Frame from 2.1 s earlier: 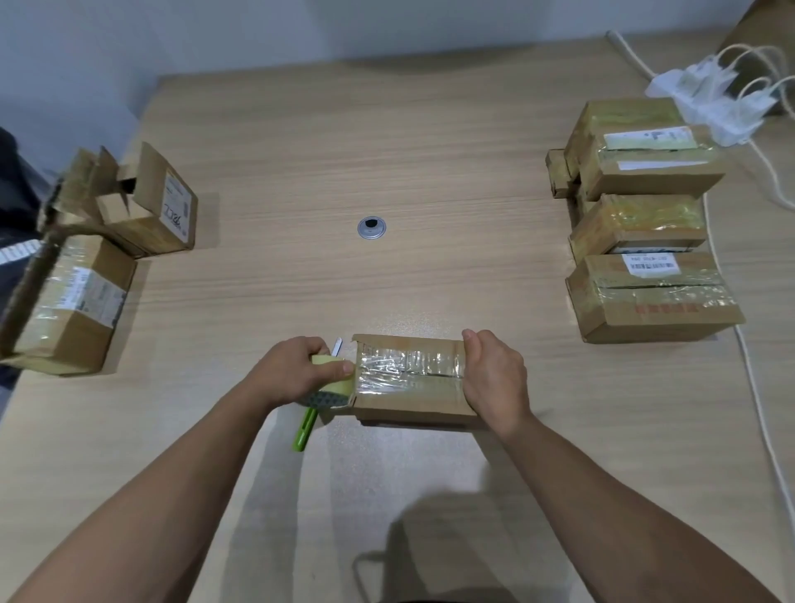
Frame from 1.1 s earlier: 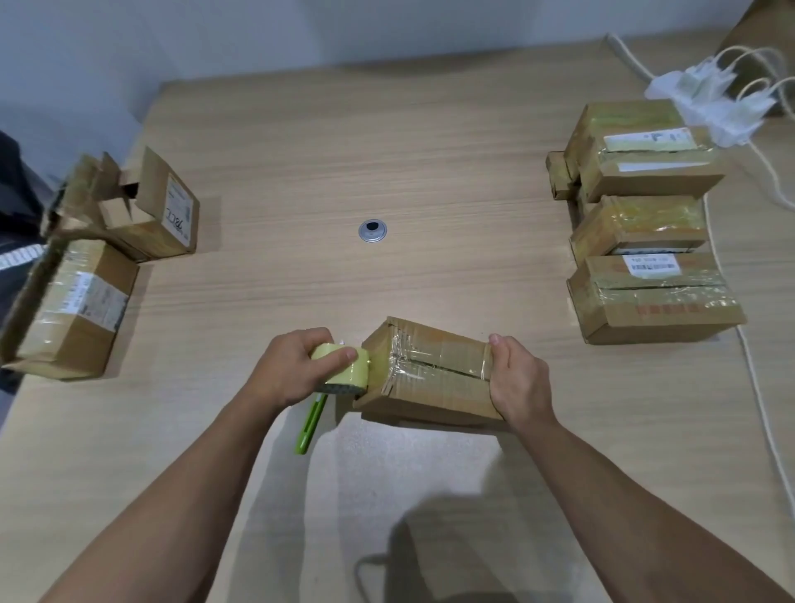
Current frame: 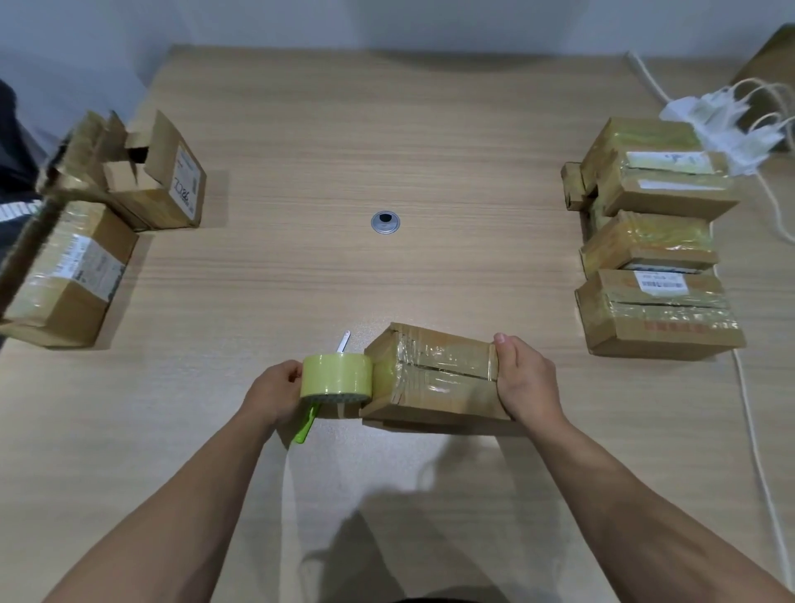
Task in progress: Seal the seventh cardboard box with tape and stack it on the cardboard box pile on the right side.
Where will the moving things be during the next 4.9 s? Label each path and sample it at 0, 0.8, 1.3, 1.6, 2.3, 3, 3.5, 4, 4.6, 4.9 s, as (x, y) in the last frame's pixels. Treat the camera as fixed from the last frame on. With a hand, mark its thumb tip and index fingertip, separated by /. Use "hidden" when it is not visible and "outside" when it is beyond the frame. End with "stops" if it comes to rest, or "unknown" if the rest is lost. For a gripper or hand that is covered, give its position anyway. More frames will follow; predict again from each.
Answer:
small taped cardboard box: (434, 375) (432, 377) (433, 377) (433, 375) (430, 377) (429, 376) (433, 376) (422, 395) stops
yellow-green tape roll: (337, 378) (337, 378) (337, 378) (337, 378) (337, 378) (334, 379) (332, 400) (305, 405) (255, 442) (202, 426)
green utility knife: (312, 410) (303, 333) (337, 357) (335, 347) (302, 331) (278, 410) stops
left hand: (306, 381)/(309, 382) (289, 336)/(287, 338) (327, 346)/(322, 339) (326, 338)/(321, 332) (290, 341)/(288, 345) (344, 343)/(353, 334) (357, 361)/(358, 371) (316, 350)/(321, 361) (272, 372)/(283, 376) (224, 363)/(235, 363)
right hand: (506, 333)/(501, 365) (505, 334)/(500, 364) (505, 333)/(500, 365) (502, 336)/(501, 367) (498, 332)/(496, 364) (498, 331)/(496, 363) (502, 333)/(497, 363) (486, 326)/(481, 364) (330, 337)/(329, 333) (218, 363)/(234, 376)

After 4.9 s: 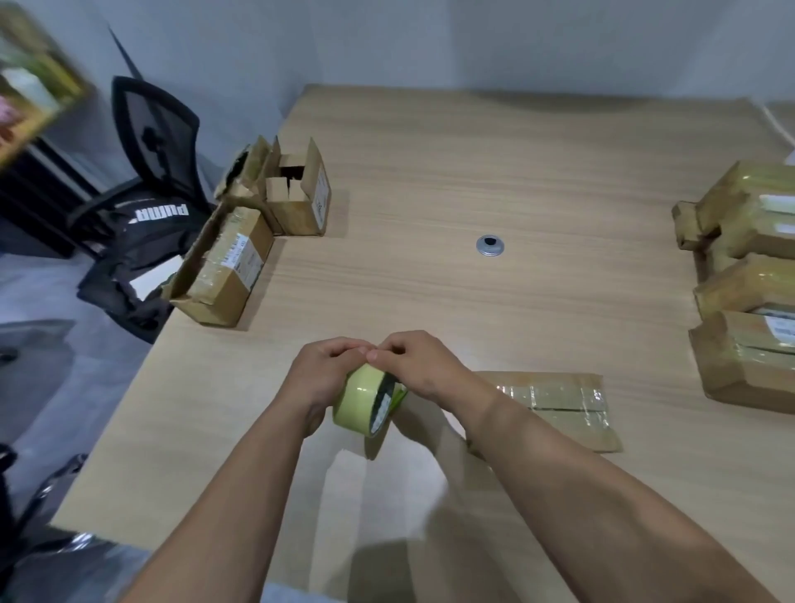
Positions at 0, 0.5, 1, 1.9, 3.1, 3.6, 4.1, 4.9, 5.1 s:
yellow-green tape roll: (365, 399) (329, 374) (321, 367) (320, 377) (322, 360) stops
left hand: (365, 352)/(377, 352) (331, 363)/(341, 347) (313, 379)/(325, 377) (303, 399)/(305, 403) (278, 331)/(286, 336) (403, 358)/(410, 363) (512, 378)/(512, 381) (507, 391)/(493, 372) (495, 391)/(482, 370)
right hand: (365, 351)/(373, 364) (346, 336)/(341, 345) (332, 330)/(340, 340) (333, 332)/(352, 326) (366, 334)/(360, 345) (458, 336)/(445, 345) (592, 377)/(602, 359) (576, 393)/(600, 364) (588, 393)/(603, 363)

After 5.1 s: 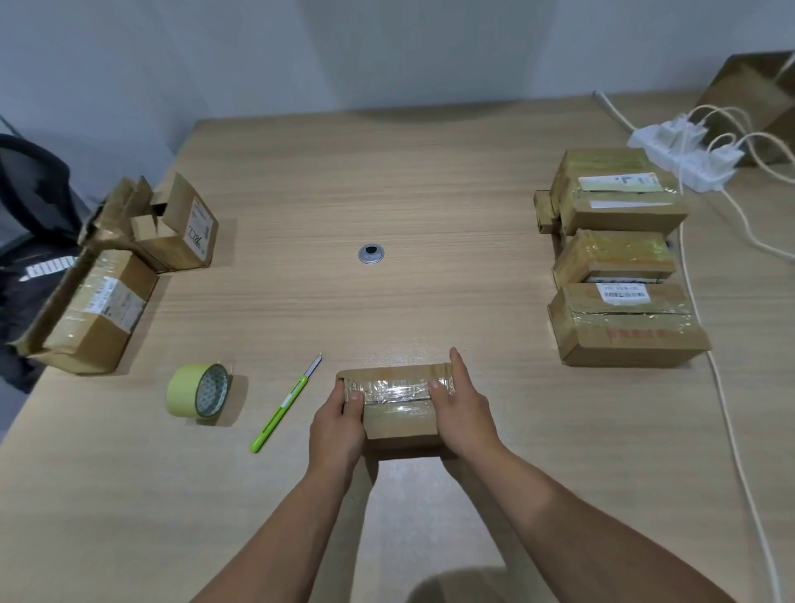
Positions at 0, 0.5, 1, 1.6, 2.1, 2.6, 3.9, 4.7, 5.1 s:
small taped cardboard box: (397, 405) (400, 406) (399, 407) (399, 406) (398, 406) (398, 404) (380, 387) stops
left hand: (353, 391)/(348, 373) (382, 377)/(363, 387) (352, 385)/(360, 399) (384, 394)/(350, 375) (362, 395)/(361, 381) (348, 393)/(357, 379) (355, 362)/(358, 356) (355, 351)/(350, 351) (335, 356)/(347, 350)
right hand: (437, 379)/(455, 348) (404, 374)/(445, 366) (435, 371)/(441, 369) (405, 389)/(461, 347) (436, 384)/(455, 348) (457, 369)/(458, 348) (382, 349)/(407, 336) (387, 345)/(403, 335) (406, 342)/(418, 327)

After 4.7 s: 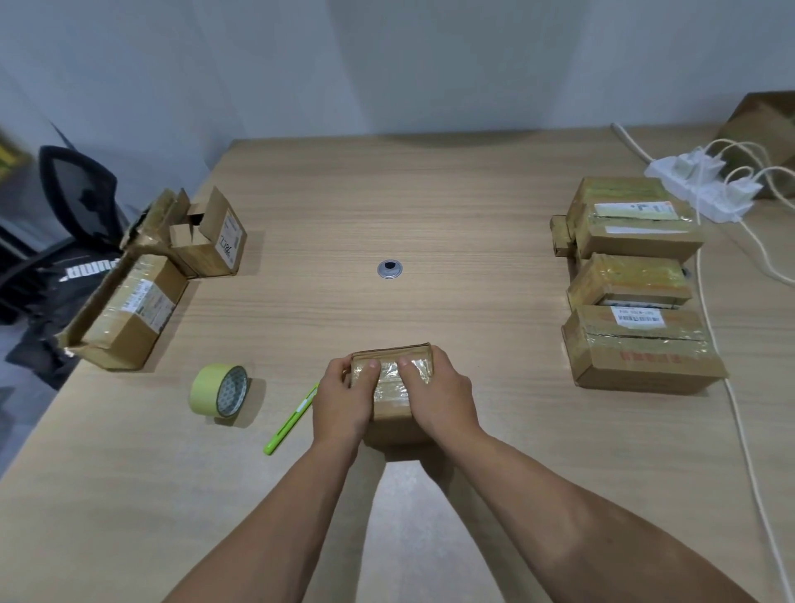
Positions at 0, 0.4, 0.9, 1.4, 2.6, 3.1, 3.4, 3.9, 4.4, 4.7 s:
small taped cardboard box: (393, 394) (392, 394) (389, 389) (398, 406) (396, 409) (397, 409) (397, 409) (398, 409) (398, 410) (400, 400)
left hand: (372, 358)/(367, 358) (353, 363)/(364, 358) (326, 373)/(347, 365) (336, 390)/(355, 392) (341, 392)/(357, 408) (357, 380)/(346, 400) (340, 383)/(348, 406) (369, 392)/(361, 401) (349, 397)/(368, 404) (335, 403)/(354, 400)
right hand: (403, 354)/(419, 346) (421, 352)/(433, 339) (453, 359)/(461, 354) (439, 372)/(445, 377) (442, 379)/(447, 384) (433, 374)/(451, 376) (445, 372)/(449, 375) (420, 387)/(447, 381) (452, 385)/(442, 380) (459, 381)/(462, 378)

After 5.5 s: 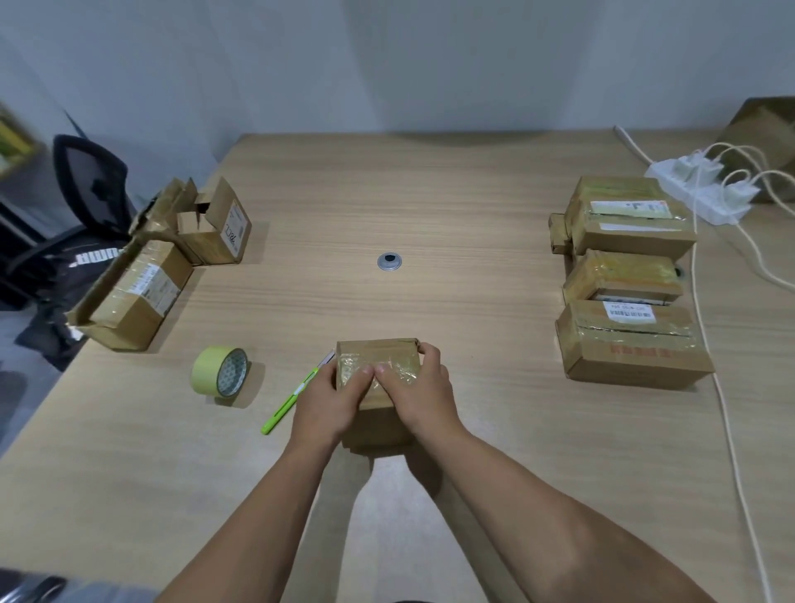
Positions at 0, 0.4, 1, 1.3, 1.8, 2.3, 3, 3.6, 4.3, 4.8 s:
small taped cardboard box: (378, 390) (369, 395) (381, 390) (380, 404) (402, 374) (497, 343) (615, 317) (619, 262) (616, 258) (625, 249)
left hand: (365, 361)/(363, 367) (346, 371)/(354, 377) (296, 391)/(309, 399) (310, 395)/(328, 400) (338, 363)/(360, 368) (468, 333)/(476, 327) (624, 285)/(607, 288) (647, 215)/(607, 230) (637, 214)/(600, 221) (580, 290)/(554, 286)
right hand: (375, 361)/(411, 342) (397, 362)/(398, 350) (435, 362)/(417, 367) (437, 390)/(434, 385) (463, 354)/(452, 363) (606, 321)/(584, 323) (768, 293)/(728, 304) (760, 229)/(724, 247) (753, 233)/(723, 238) (711, 306)/(688, 332)

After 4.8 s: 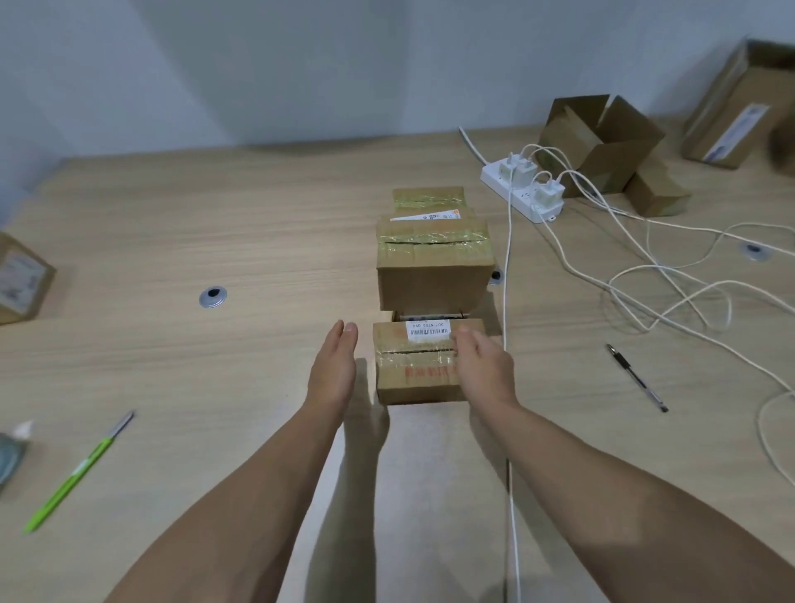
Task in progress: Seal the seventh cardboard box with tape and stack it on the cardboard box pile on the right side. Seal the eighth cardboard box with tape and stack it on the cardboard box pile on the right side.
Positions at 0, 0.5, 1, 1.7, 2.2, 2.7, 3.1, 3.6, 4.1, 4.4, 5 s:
long open cardboard box with label: outside outside outside outside outside outside outside outside outside outside (105, 398)
left hand: (347, 324)/(339, 317) (207, 427)/(206, 415) outside/(16, 523) outside outside outside outside outside outside outside (25, 457)/(55, 438)
right hand: (465, 327)/(448, 355) (281, 398)/(286, 386) (95, 486)/(112, 481) outside/(5, 482) outside outside outside outside outside outside (97, 434)/(83, 438)

